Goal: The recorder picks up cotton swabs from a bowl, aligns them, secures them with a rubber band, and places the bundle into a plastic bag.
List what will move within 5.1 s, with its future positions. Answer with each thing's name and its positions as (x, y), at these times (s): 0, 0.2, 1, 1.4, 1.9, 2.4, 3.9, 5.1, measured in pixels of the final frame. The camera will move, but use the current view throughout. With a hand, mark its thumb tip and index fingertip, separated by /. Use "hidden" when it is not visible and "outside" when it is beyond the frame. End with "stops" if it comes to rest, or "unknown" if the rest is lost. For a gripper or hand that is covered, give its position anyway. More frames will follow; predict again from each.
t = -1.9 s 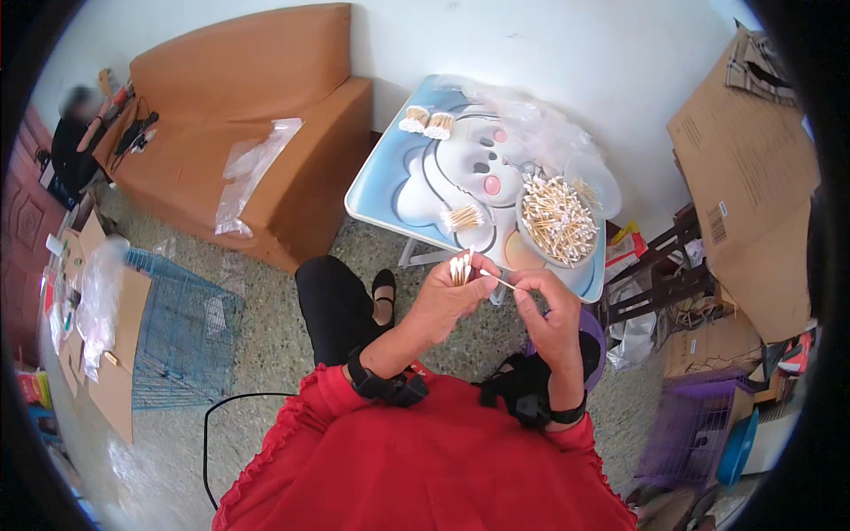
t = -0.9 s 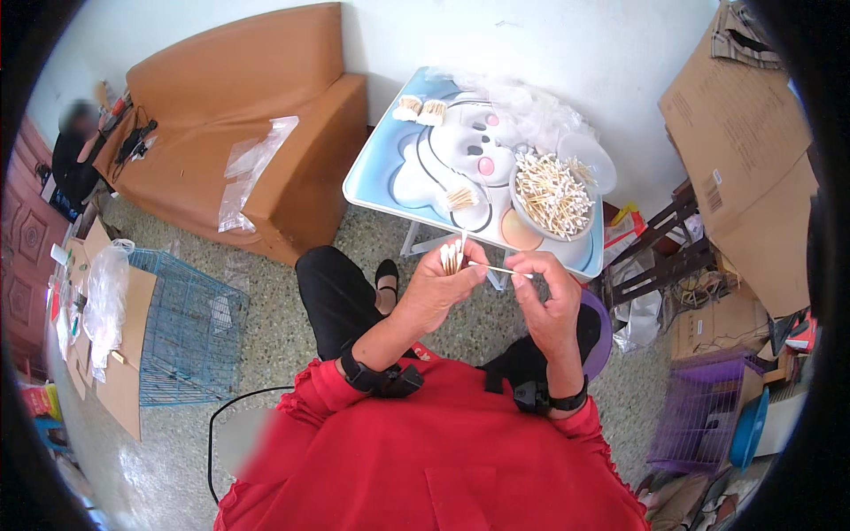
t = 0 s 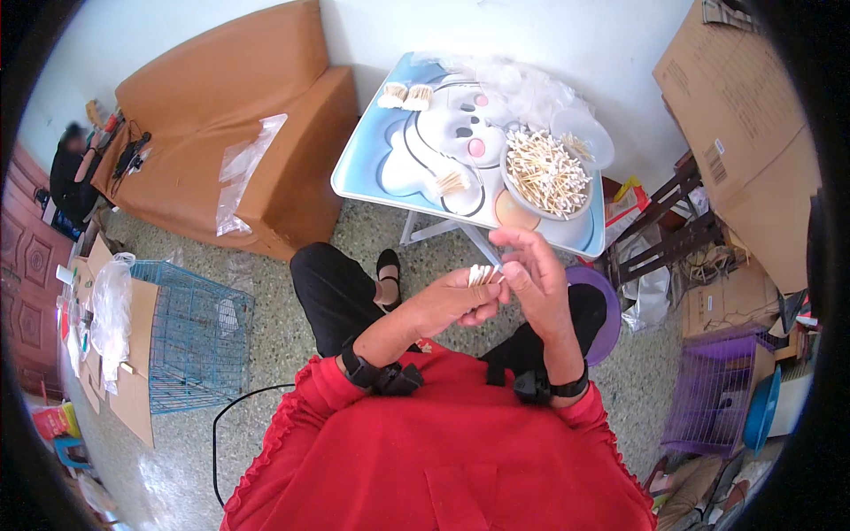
bunch of cotton swabs: (482, 276) (493, 299) (478, 277) (472, 269) (475, 265) (473, 255) (473, 264) (451, 215)
small clear bag of cotton swabs: (450, 183) (450, 183) (450, 183) (450, 183) (450, 183) (450, 183) hidden (435, 194)
left hand: (498, 282)/(502, 296) (512, 313)/(509, 325) (462, 307)/(474, 285) (476, 257)/(479, 257) (478, 256)/(479, 256) (473, 255)/(473, 255) (454, 184)/(438, 178) (438, 219)/(433, 215)
right hand: (509, 263)/(503, 237) (492, 279)/(470, 231) (452, 295)/(453, 282) (487, 260)/(488, 256) (489, 268)/(488, 264) (488, 270)/(489, 264) (489, 272)/(491, 271) (458, 224)/(460, 241)

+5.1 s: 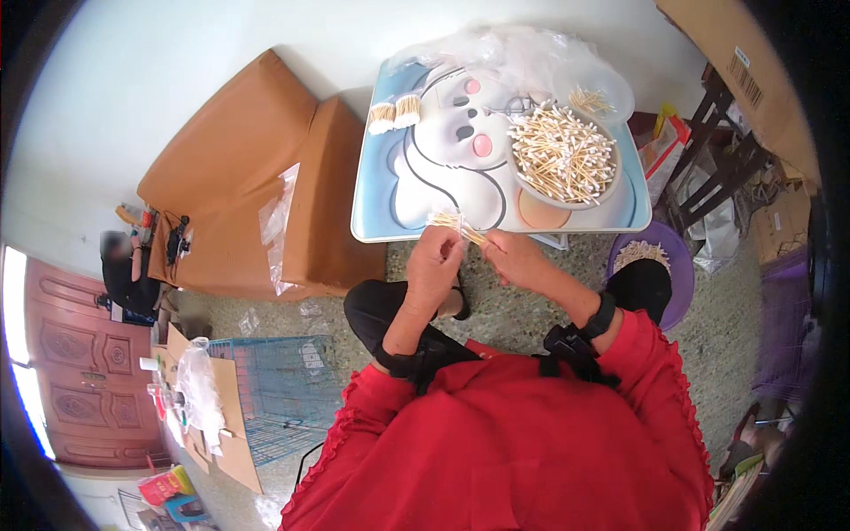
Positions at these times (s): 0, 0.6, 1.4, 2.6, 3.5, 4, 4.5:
bunch of cotton swabs: (473, 235) (455, 257) hidden hidden hidden hidden hidden
small clear bag of cotton swabs: (448, 222) (441, 251) (444, 310) (420, 375) (430, 373) stops
left hand: (461, 244)/(455, 242) (437, 252)/(435, 255) (435, 288)/(435, 290) (416, 369)/(416, 371) (418, 369)/(421, 371) stops
right hand: (482, 244)/(491, 258) (474, 270)/(483, 266) (442, 276)/(445, 265) (423, 364)/(422, 358) (442, 385)/(412, 351) (460, 394)/(425, 370) (465, 387)/(424, 359)

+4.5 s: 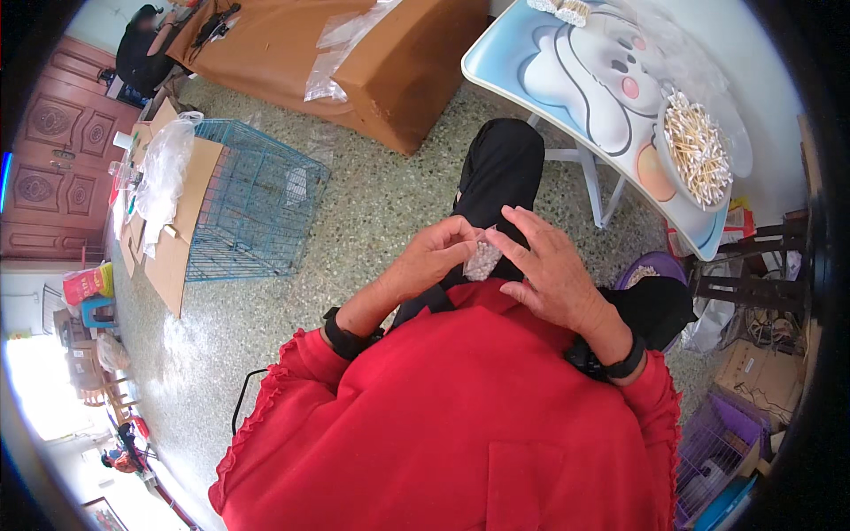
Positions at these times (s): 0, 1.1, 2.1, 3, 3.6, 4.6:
small clear bag of cotton swabs: (481, 259) (507, 232) (550, 213) (535, 214) (535, 216) (533, 235)
left hand: (474, 247)/(472, 250) (502, 227)/(504, 231) (535, 203)/(543, 205) (511, 189)/(532, 197) (522, 198)/(533, 196) (534, 215)/(542, 218)
right hand: (510, 290)/(496, 231) (507, 271)/(533, 192) (583, 215)/(594, 178) (560, 230)/(566, 199) (550, 231)/(558, 187) (558, 230)/(552, 212)

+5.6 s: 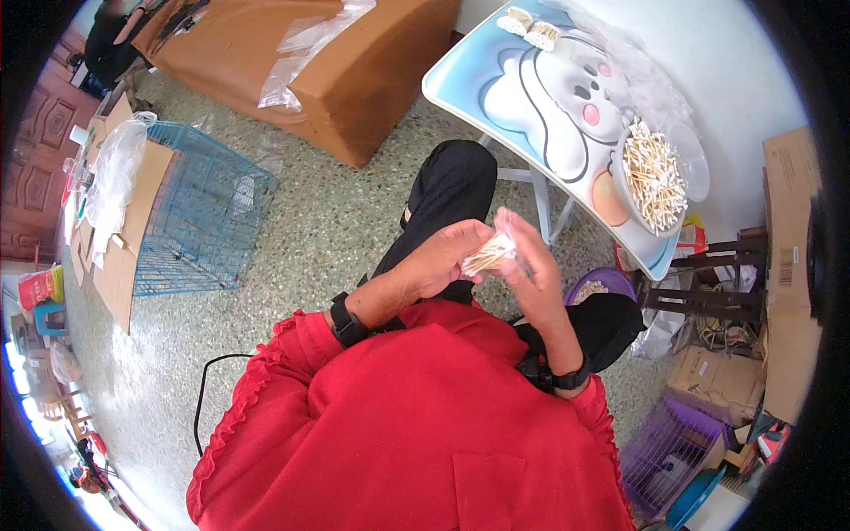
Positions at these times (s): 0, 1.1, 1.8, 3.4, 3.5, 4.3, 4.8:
small clear bag of cotton swabs: (490, 254) (567, 132) (576, 130) (571, 117) stops
left hand: (486, 228)/(495, 238) (471, 208)/(483, 219) (474, 218)/(480, 224) (469, 225)/(476, 230) (470, 226)/(477, 231) (488, 228)/(501, 233) (497, 230)/(511, 238)
right hand: (508, 259)/(506, 224) (578, 118)/(574, 105) (594, 120)/(589, 103) (573, 244)/(572, 236) (577, 255)/(575, 248) (604, 301)/(605, 301) (632, 322)/(632, 322)

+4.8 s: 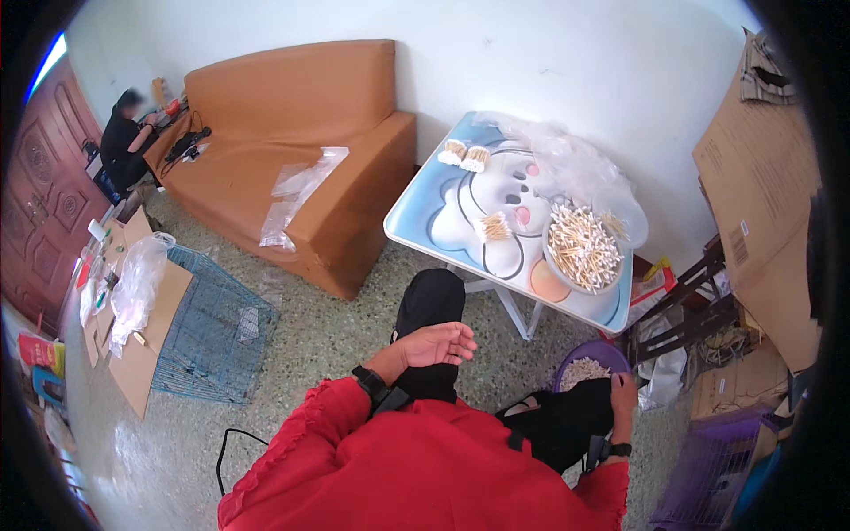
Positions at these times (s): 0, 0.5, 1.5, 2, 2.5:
left hand: (455, 331)/(469, 335) (445, 328)/(461, 331) (437, 325)/(454, 329) (384, 422)/(400, 432) (406, 367)/(416, 387)

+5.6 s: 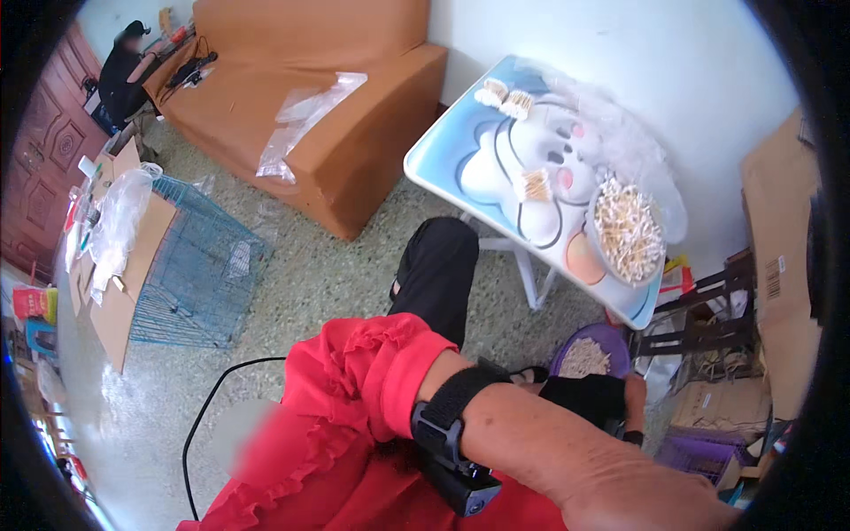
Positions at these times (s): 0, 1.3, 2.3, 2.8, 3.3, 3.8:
right hand: (625, 376)/(623, 381) (614, 372)/(614, 374) (606, 359)/(610, 361) (688, 270)/(697, 256) (643, 252)/(652, 237) (631, 242)/(639, 240)

